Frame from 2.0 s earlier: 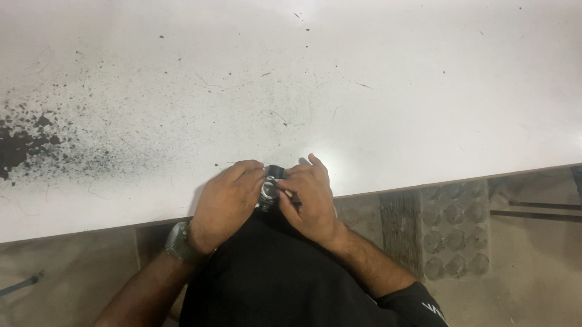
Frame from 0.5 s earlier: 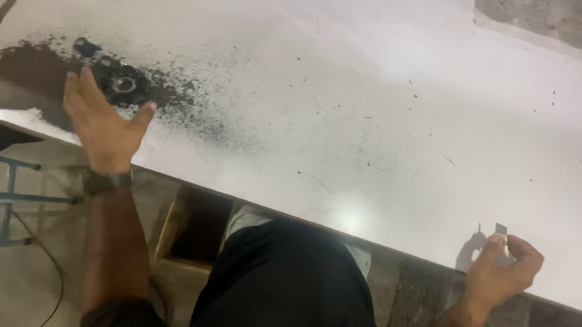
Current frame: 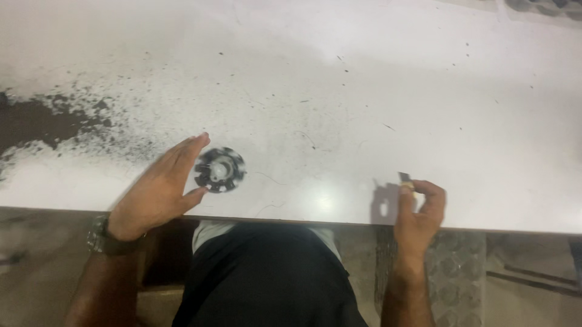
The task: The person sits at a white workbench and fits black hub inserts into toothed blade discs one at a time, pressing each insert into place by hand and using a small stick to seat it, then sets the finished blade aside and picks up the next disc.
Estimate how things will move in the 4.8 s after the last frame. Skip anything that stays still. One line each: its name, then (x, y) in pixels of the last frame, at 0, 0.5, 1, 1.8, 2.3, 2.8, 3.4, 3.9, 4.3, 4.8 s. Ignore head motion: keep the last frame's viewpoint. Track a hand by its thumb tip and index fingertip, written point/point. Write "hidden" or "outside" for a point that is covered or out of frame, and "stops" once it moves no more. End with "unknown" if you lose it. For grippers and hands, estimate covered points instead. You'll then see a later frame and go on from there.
black and silver toothed disc: (220, 170) (314, 195) (309, 200) (308, 203) (307, 200) (307, 202) (306, 205) (307, 204) (309, 204) (312, 208)
small blade tool with pale handle: (406, 183) (359, 207) (335, 205) (331, 219) (328, 219) (327, 214) (327, 216) (330, 209) (334, 209) (330, 218)
left hand: (213, 196)/(203, 131) (310, 220)/(321, 169) (307, 199)/(299, 197) (307, 206)/(305, 196) (306, 205)/(306, 197) (308, 203)/(305, 199) (303, 202)/(300, 194) (306, 201)/(304, 189) stops
right hand: (405, 190)/(411, 186) (355, 212)/(363, 204) (326, 203)/(334, 196) (322, 215)/(326, 207) (320, 212)/(323, 205) (321, 212)/(325, 205) (321, 213)/(325, 206) (324, 209)/(330, 203) (326, 206)/(330, 201) (320, 214)/(326, 208)

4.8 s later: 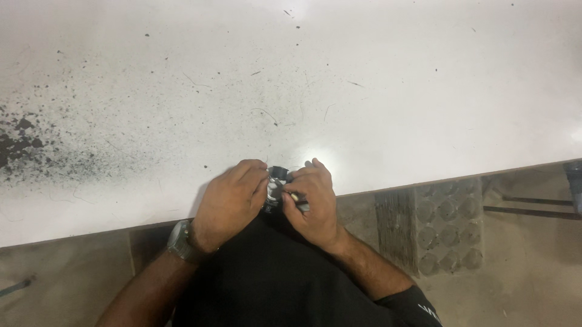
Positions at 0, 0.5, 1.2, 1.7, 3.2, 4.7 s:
black and silver toothed disc: (274, 189) (268, 189) (404, 123) hidden hidden hidden
small blade tool with pale handle: (295, 196) (290, 202) (275, 179) (265, 163) (310, 159) (264, 205)
small black spool insert: hidden hidden hidden hidden (203, 144) (248, 185)
left hand: (265, 182)/(264, 173) (258, 188)/(257, 179) (153, 204)/(151, 197) unknown
right hand: (284, 193)/(288, 187) (278, 195)/(280, 189) (411, 135)/(419, 133) (270, 169)/(272, 154) (313, 166)/(312, 159) (258, 201)/(256, 194)

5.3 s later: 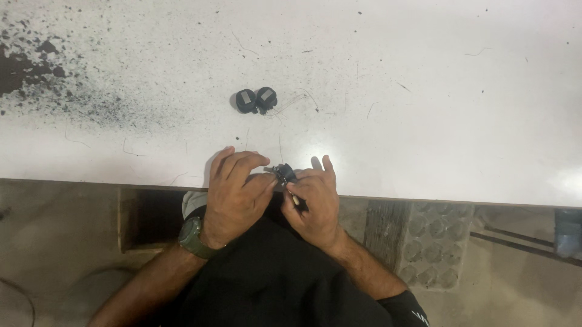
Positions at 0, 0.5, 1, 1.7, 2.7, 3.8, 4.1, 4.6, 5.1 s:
small blade tool with pale handle: (295, 198) (292, 199) (292, 199) (298, 162) (297, 170) (315, 189) (355, 161) (302, 161) (302, 207)
small black spool insert: (284, 174) (281, 171) (280, 171) (285, 176) (284, 185) (305, 165) (371, 134) stops
small black spool insert: (246, 100) (246, 100) (246, 100) (246, 100) (246, 100) (246, 100) (252, 103) (286, 174) (292, 174)
left hand: (273, 183)/(272, 178) (271, 183)/(271, 179) (269, 183)/(269, 179) (279, 177)/(277, 173) (274, 188)/(275, 182) (281, 168)/(274, 162) (261, 115)/(254, 99) (266, 173)/(277, 149) (283, 185)/(298, 164)
right hand: (287, 191)/(291, 187) (288, 192)/(288, 189) (286, 188)/(285, 186) (281, 188)/(290, 170) (285, 196)/(294, 181) (309, 182)/(312, 175) (350, 170)/(347, 163) (284, 189)/(295, 168) (296, 227)/(299, 214)

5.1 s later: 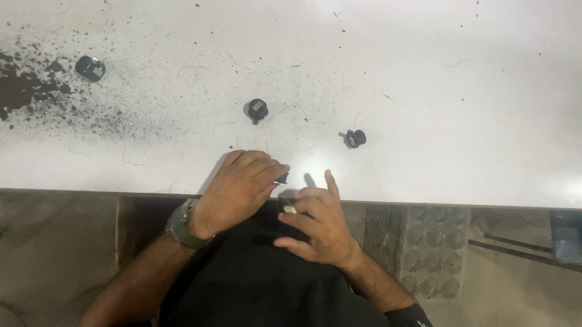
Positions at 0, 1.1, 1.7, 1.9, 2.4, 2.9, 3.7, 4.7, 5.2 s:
small blade tool with pale handle: (289, 208) (285, 205) (284, 202) (284, 202) (281, 204) (284, 195) (293, 166) (293, 202) (293, 204)
small black spool insert: (280, 178) (273, 181) (273, 178) (273, 178) (270, 179) (268, 177) (278, 181) (286, 185) (287, 183)
left hand: (271, 188)/(284, 167) (261, 194)/(262, 184) (265, 191)/(265, 186) (264, 186)/(263, 179) (260, 186)/(263, 179) (251, 188)/(247, 178) (263, 188)/(262, 184) (276, 191)/(270, 189) (280, 190)/(274, 187)
right hand: (284, 228)/(286, 215) (279, 201)/(283, 194) (276, 200)/(278, 192) (276, 198)/(279, 192) (275, 197)/(274, 196) (286, 199)/(281, 197) (278, 191)/(287, 174) (290, 204)/(294, 197) (289, 199)/(291, 193)

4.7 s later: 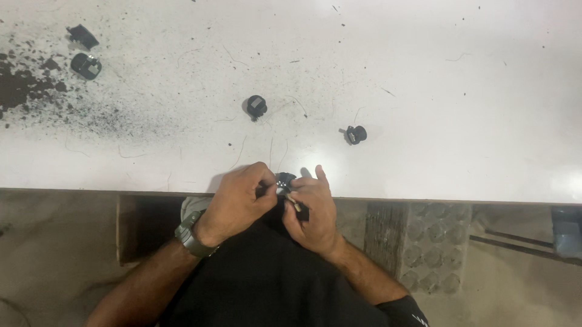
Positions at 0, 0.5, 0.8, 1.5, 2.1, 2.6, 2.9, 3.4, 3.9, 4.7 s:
small blade tool with pale handle: (292, 199) (292, 201) (343, 165) (287, 162) (294, 158) (283, 198) (281, 197) (281, 196) (277, 201) (291, 157)
small black spool insert: (285, 182) (286, 181) (335, 143) (342, 132) stops
small black spool insert: (256, 106) (256, 106) (256, 106) (270, 177) (268, 174) (269, 175) (268, 175) (267, 173) (265, 175) (261, 174)
left hand: (275, 188)/(269, 186) (279, 187)/(273, 185) (265, 117)/(250, 108) (262, 189)/(271, 170) (263, 189)/(259, 181) (259, 187)/(257, 183) (263, 188)/(259, 184) (259, 183)/(257, 178) (257, 183)/(255, 178) (251, 185)/(247, 167)
right hand: (289, 202)/(293, 194) (288, 197)/(290, 191) (335, 173)/(336, 165) (271, 188)/(280, 170) (274, 195)/(286, 168) (277, 194)/(279, 187) (273, 194)/(276, 188) (274, 193)/(276, 188) (273, 196)/(275, 195) (278, 187)/(282, 168)

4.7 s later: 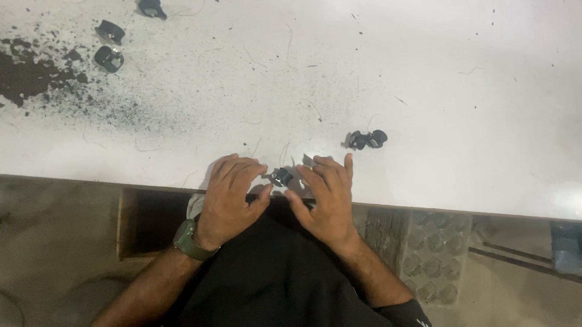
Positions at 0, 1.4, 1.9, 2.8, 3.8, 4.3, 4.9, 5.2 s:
small blade tool with pale handle: (309, 162) (299, 167) (296, 204) (371, 163) (357, 161) (298, 169) (309, 168) (310, 165)
small black spool insert: (281, 177) (289, 182) (287, 179) (361, 113) stops
small black spool insert: (109, 59) (109, 59) (109, 59) (109, 59) (245, 137) (284, 188) (293, 181) (289, 182)
left hand: (268, 187)/(266, 169) (269, 185)/(267, 182) (277, 187)/(272, 186) (200, 96)/(175, 62) (242, 144)/(222, 119) (277, 191)/(284, 175) (282, 199)/(286, 186) (274, 203)/(266, 194)
right hand: (294, 190)/(300, 172) (286, 195)/(292, 177) (289, 199)/(293, 193) (357, 167)/(367, 158) (355, 168)/(363, 157) (288, 203)/(293, 177) (291, 192)/(306, 176) (290, 194)/(304, 176)

